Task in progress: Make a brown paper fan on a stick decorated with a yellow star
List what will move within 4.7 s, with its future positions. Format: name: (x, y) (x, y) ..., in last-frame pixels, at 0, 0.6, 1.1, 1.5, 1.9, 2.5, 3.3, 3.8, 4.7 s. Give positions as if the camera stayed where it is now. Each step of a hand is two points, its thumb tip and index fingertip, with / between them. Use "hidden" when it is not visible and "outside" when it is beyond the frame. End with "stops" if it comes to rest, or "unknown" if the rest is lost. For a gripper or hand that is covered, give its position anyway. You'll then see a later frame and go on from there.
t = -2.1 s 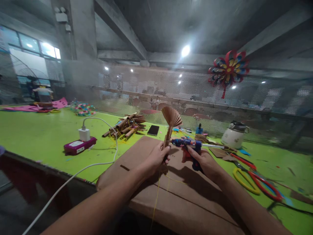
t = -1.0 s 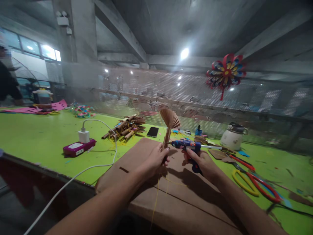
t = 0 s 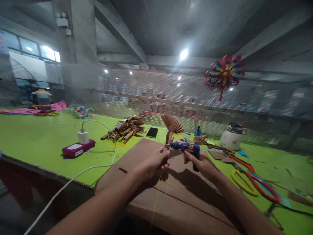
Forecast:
brown paper fan on a stick: (170, 134) (169, 133) (171, 133) (171, 134) (170, 134) (170, 134) (168, 130) (177, 135) (178, 136)
blue hot glue gun: (189, 149) (190, 149) (191, 148) (190, 149) (191, 149) (191, 148) (196, 156) (211, 168) (211, 168)
left hand: (172, 151)/(169, 153) (171, 153)/(170, 152) (172, 156)/(170, 153) (172, 154)/(170, 154) (172, 154)/(171, 153) (172, 153)/(170, 154) (168, 147)/(171, 149) (171, 150)/(173, 155) (172, 149)/(175, 160)
right hand: (186, 153)/(187, 162) (186, 153)/(188, 163) (188, 152)/(187, 163) (186, 152)/(187, 163) (187, 152)/(188, 163) (188, 151)/(186, 159) (195, 162)/(196, 160) (182, 144)/(180, 138) (178, 158)/(170, 152)

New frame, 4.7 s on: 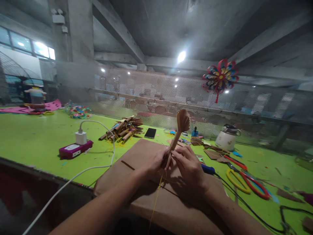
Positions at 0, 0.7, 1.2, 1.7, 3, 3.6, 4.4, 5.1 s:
brown paper fan on a stick: (177, 136) (175, 136) (175, 136) (176, 136) (176, 132) (172, 130) (168, 129) (168, 128)
blue hot glue gun: (205, 168) (205, 168) (205, 168) (205, 168) (205, 168) (205, 168) (194, 162) (195, 145)
left hand: (171, 149)/(173, 160) (171, 147)/(173, 156) (170, 145)/(173, 156) (170, 146)/(173, 156) (165, 150)/(174, 152) (170, 145)/(173, 149) (168, 145)/(164, 145) (167, 143)/(166, 148)
right hand: (177, 159)/(169, 153) (173, 164)/(164, 156) (181, 159)/(176, 147) (181, 160)/(175, 149) (181, 156)/(175, 153) (184, 156)/(179, 153) (202, 169)/(196, 168) (197, 146)/(189, 154)

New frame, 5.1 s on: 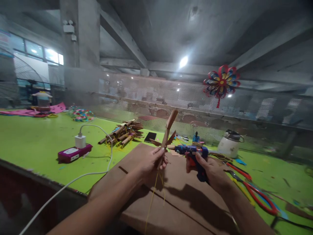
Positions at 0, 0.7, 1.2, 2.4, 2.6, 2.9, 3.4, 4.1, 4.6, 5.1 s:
brown paper fan on a stick: (167, 134) (169, 136) (169, 136) (167, 137) (167, 136) (168, 137) (175, 141) (176, 143) (172, 142) (172, 142)
blue hot glue gun: (194, 153) (194, 153) (194, 153) (199, 149) (199, 157) (196, 166) (201, 176) stops
left hand: (166, 149)/(165, 154) (166, 150)/(168, 155) (167, 150)/(168, 155) (164, 148)/(166, 155) (165, 148)/(166, 155) (165, 149)/(166, 156) (171, 155)/(174, 161) stops
right hand: (196, 154)/(188, 162) (192, 155)/(189, 165) (191, 156)/(190, 167) (195, 152)/(195, 156) (197, 162)/(199, 163) (201, 172)/(197, 166) (185, 156)/(183, 147) (181, 161)/(176, 157) (175, 167)/(170, 155) (175, 170)/(170, 156)

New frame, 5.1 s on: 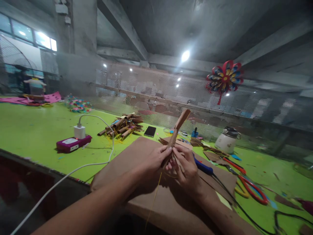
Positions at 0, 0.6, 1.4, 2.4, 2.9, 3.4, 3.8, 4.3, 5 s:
brown paper fan on a stick: (174, 135) (174, 134) (172, 132) (169, 134) (179, 139) (179, 138) (188, 146) (185, 146) (168, 125)
left hand: (174, 149)/(177, 153) (174, 149)/(179, 149) (172, 148)/(175, 150) (166, 149)/(163, 150) (174, 156)/(172, 156) (174, 154)/(172, 154) (180, 162)/(179, 161) (181, 163)/(180, 160) (174, 139)/(175, 143)
right hand: (177, 162)/(172, 148) (174, 162)/(170, 148) (170, 164)/(171, 147) (181, 154)/(179, 145) (172, 162)/(169, 159) (179, 152)/(178, 151) (189, 145)/(188, 145) (186, 146)/(184, 147) (168, 163)/(164, 156)

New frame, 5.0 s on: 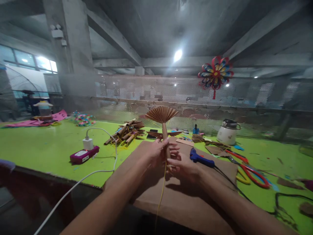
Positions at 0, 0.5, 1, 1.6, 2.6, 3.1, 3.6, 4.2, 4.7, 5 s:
brown paper fan on a stick: (164, 127) (162, 131) (156, 132) (145, 132) hidden hidden hidden (147, 146) stops
left hand: (172, 139)/(173, 143) (169, 137)/(171, 138) (163, 138)/(163, 138) (147, 138)/(147, 138) unknown
right hand: (168, 161)/(164, 156) (167, 166)/(162, 173) (170, 188)/(162, 194) (194, 172)/(188, 184) (180, 172)/(174, 170) (178, 170)/(174, 168) (194, 140)/(197, 151) (248, 157)/(251, 159) (219, 166)/(227, 173) (228, 181)/(228, 184)

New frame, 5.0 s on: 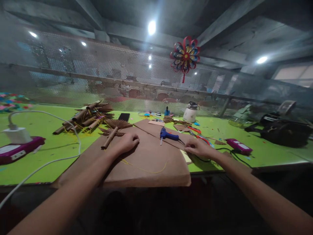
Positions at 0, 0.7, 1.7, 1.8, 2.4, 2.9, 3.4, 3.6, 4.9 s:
large brown paper sheet: (142, 155) (142, 155) (148, 149) (147, 148) (146, 147) (146, 143) (137, 155) stops
small yellow paper sheet: hidden hidden hidden hidden (162, 159) (161, 156) (191, 185) (181, 140) (144, 133)
large yellow paper sheet: (185, 157) (185, 157) (185, 157) (185, 157) (159, 148) (160, 141) (177, 154) (189, 163) hidden
left hand: (138, 140)/(139, 142) (148, 172)/(152, 155) (147, 149)/(150, 152) (147, 148)/(151, 151) (146, 152)/(144, 156) (145, 150)/(143, 154) (158, 189)/(158, 173) (158, 161)/(157, 152) (146, 128)/(144, 117)
right hand: (186, 150)/(186, 152) (185, 165)/(182, 156) (176, 169)/(171, 159) (175, 167)/(171, 160) (175, 143)/(173, 145) (181, 160)/(177, 162) (212, 155)/(206, 154) (187, 125)/(184, 128) (155, 124)/(153, 129)

